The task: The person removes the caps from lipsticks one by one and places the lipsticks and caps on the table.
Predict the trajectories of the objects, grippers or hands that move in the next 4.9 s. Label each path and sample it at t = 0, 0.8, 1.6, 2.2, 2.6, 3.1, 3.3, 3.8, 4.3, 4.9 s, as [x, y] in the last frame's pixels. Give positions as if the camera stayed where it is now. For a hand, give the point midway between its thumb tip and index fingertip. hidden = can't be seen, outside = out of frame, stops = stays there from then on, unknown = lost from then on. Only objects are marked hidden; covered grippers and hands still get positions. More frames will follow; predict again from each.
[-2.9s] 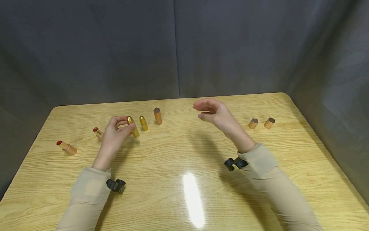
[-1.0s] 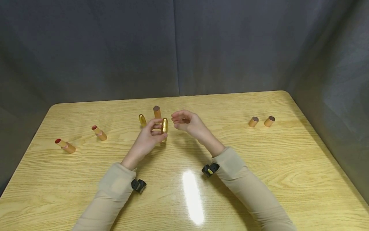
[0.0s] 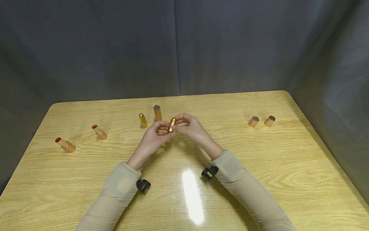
gold lipstick tube: [170, 135] [169, 136] [169, 134] [153, 130] [140, 128] [129, 127] [128, 127] [125, 127] stops
gold bullet-shaped lipstick cap: [172, 123] [173, 122] [175, 119] [184, 113] [192, 112] [205, 111] [209, 110] [220, 112] [228, 115] [230, 118]
left hand: [174, 128] [175, 128] [173, 127] [158, 123] [144, 120] [133, 121] [132, 121] [130, 121] stops
right hand: [174, 123] [175, 122] [177, 119] [187, 111] [194, 110] [205, 110] [209, 109] [219, 110] [227, 113] [228, 117]

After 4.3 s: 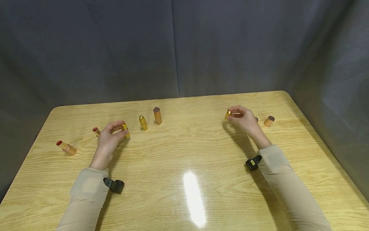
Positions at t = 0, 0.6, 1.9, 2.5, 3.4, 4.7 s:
gold bullet-shaped lipstick cap: [228, 116] [229, 119] [233, 120] stops
left hand: [130, 125] [129, 126] [128, 126] [128, 126] [129, 115] [144, 118]
right hand: [226, 114] [227, 117] [231, 119] [231, 117] [228, 106] [205, 109]

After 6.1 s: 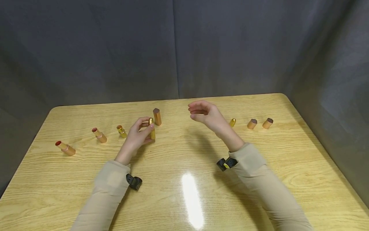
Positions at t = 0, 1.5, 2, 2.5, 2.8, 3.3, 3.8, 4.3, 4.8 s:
gold lipstick tube: [153, 135] [169, 136] [171, 136] [171, 136] [172, 137] [173, 138] [172, 138] [174, 137] [171, 133]
gold bullet-shaped lipstick cap: [151, 122] [172, 124] [174, 124] [174, 124] [175, 123] [177, 124] [177, 125] [179, 123] [183, 117]
left hand: [155, 121] [172, 130] [174, 131] stops
right hand: [191, 112] [176, 123] [175, 124] [176, 124] [176, 124] [178, 124] [178, 125] [180, 123] [185, 115]

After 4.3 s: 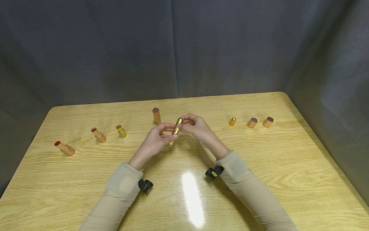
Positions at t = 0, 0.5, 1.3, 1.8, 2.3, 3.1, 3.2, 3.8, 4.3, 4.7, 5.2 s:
gold lipstick tube: [174, 136] [171, 133] [161, 130] [153, 129] [149, 128] [147, 127] [146, 128] [145, 129] [144, 130] stops
gold bullet-shaped lipstick cap: [179, 123] [183, 117] [189, 115] [193, 115] [198, 115] [208, 115] [208, 115] [212, 116] [214, 118] stops
left hand: [178, 130] [176, 129] [165, 124] [158, 122] [153, 122] [150, 123] [149, 123] [148, 124] stops
right hand: [180, 123] [185, 115] [190, 113] [193, 114] [198, 113] [207, 114] [207, 114] [211, 115] [213, 117] stops

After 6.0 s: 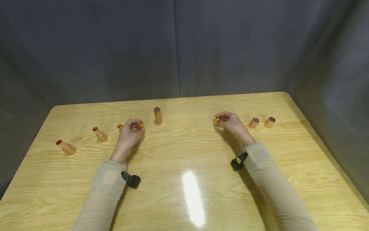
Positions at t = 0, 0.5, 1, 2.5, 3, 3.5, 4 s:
left hand: [146, 124] [145, 122] [145, 115] [156, 112] [157, 112] [159, 112] [162, 111]
right hand: [214, 120] [215, 117] [217, 111] [203, 109] [201, 109] stops

